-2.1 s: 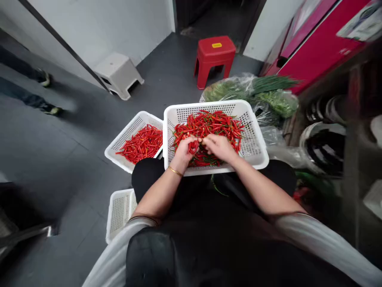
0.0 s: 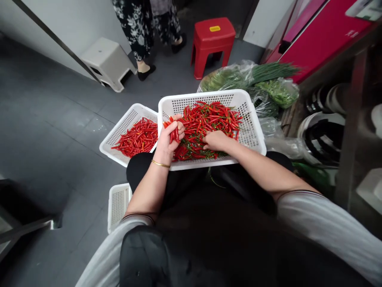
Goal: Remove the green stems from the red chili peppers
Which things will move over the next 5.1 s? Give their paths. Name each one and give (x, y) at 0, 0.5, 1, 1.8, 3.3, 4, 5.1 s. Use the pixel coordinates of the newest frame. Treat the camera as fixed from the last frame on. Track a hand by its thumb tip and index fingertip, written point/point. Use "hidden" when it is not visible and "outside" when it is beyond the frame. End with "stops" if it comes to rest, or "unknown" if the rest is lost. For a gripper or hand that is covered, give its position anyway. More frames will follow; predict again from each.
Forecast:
handful of red chili peppers: (173, 130) (184, 130) (181, 130) (178, 130) (190, 135) (189, 135) (196, 139)
left hand: (180, 121)/(182, 119) (197, 136)/(189, 132) (193, 137)/(188, 133) (187, 135)/(184, 132) (202, 139)/(197, 136) (198, 139)/(196, 136) (204, 147)/(209, 127)
right hand: (200, 149)/(202, 147) (195, 130)/(195, 132) (194, 135)/(198, 138) (199, 154)/(196, 148) (202, 132)/(203, 136) (197, 137)/(198, 135) (202, 141)/(204, 143)

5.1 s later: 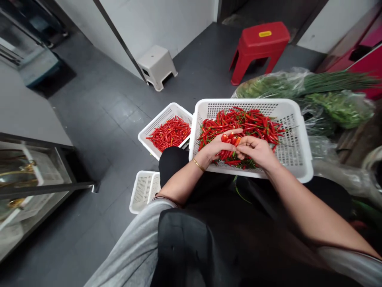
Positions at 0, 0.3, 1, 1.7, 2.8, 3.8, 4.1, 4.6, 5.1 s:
handful of red chili peppers: (230, 141) (226, 139) (217, 137) (219, 135) (215, 131) (191, 122) (198, 123) (210, 130) (203, 128)
left hand: (238, 150)/(247, 132) (239, 144)/(244, 131) (224, 137)/(224, 131) (230, 137)/(224, 140) (227, 131)/(220, 133) (195, 112)/(195, 120) (204, 116)/(202, 123) (218, 132)/(213, 134) (208, 126)/(206, 128)
right hand: (237, 145)/(237, 147) (236, 137)/(238, 142) (241, 146)/(242, 147) (237, 161)/(236, 160) (222, 140)/(224, 143) (202, 159)/(199, 147) (205, 156)/(202, 154) (235, 151)/(229, 149) (228, 155)/(223, 153)

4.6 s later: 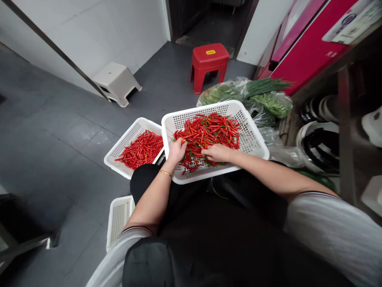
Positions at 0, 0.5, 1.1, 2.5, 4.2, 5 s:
handful of red chili peppers: (180, 142) (173, 141) (174, 142) (196, 151) (190, 151) (210, 154)
left hand: (188, 142)/(183, 145) (178, 138)/(176, 140) (180, 142)/(178, 142) (204, 159)/(203, 158) (197, 148)/(193, 149) (219, 159)/(211, 157)
right hand: (207, 156)/(202, 155) (201, 162)/(197, 161) (204, 161)/(201, 158) (213, 155)/(216, 152) unknown

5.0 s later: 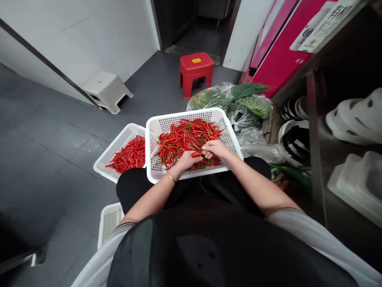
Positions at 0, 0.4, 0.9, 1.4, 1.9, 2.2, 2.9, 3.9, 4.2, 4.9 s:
handful of red chili peppers: (195, 155) (189, 163) (178, 161) (179, 159) (180, 161) (181, 162) (182, 166) (182, 166) (180, 158) (178, 160)
left hand: (204, 160)/(197, 158) (198, 162)/(194, 164) (185, 157)/(183, 155) (185, 148)/(182, 153) (185, 150)/(181, 155) (186, 150)/(181, 156) (190, 154)/(184, 162) (192, 156)/(188, 162) (189, 154)/(184, 156) (187, 155)/(185, 154)
right hand: (201, 148)/(204, 149) (199, 158)/(200, 159) (195, 152)/(198, 149) (190, 161)/(196, 165) (188, 164)/(197, 170) (189, 161)/(193, 164) (187, 167)/(189, 171) (190, 159)/(192, 162) (191, 162)/(195, 169) (203, 142)/(205, 143)

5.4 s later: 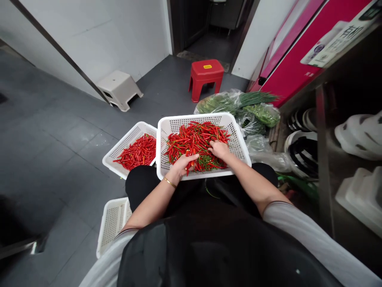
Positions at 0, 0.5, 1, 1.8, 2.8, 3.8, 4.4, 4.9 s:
handful of red chili peppers: (190, 162) (194, 162) (196, 162) (188, 156) (194, 161) (188, 150) (181, 148) (190, 151)
left hand: (202, 157)/(195, 160) (205, 156)/(199, 158) (206, 161)/(200, 159) (198, 154)/(195, 152) (205, 161)/(200, 160) (197, 157)/(192, 153) (192, 153)/(187, 149) (201, 157)/(196, 153)
right hand: (209, 148)/(211, 145) (198, 150)/(198, 155) (199, 165)/(206, 169) (213, 156)/(216, 157) (201, 155)/(208, 162) (201, 168)/(205, 167) (191, 165)/(199, 162) (197, 147)/(200, 153)

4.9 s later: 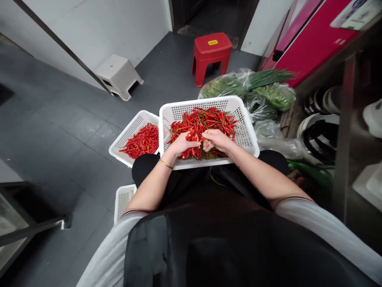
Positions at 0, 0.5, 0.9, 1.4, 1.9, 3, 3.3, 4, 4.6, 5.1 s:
handful of red chili peppers: (192, 139) (140, 126) hidden hidden hidden hidden hidden hidden hidden hidden
small handful of red chili peppers: hidden hidden hidden (198, 153) (196, 139) (195, 147) (193, 154) (194, 152) (188, 146) (192, 151)
left hand: (204, 145)/(199, 141) (152, 131)/(146, 127) (177, 140)/(178, 130) (200, 157)/(199, 158) (203, 140)/(201, 142) (205, 148)/(198, 151) (200, 148)/(196, 152) (200, 145)/(195, 149) (195, 143)/(192, 143) (198, 144)/(195, 148)
right hand: (199, 135)/(202, 140) (196, 160)/(197, 157) (195, 146)/(201, 152) (198, 140)/(203, 148) (198, 131)/(205, 134) (196, 140)/(203, 147) (198, 131)/(202, 131) (193, 137)/(195, 135) (194, 133)/(198, 130) (202, 156)/(194, 148)

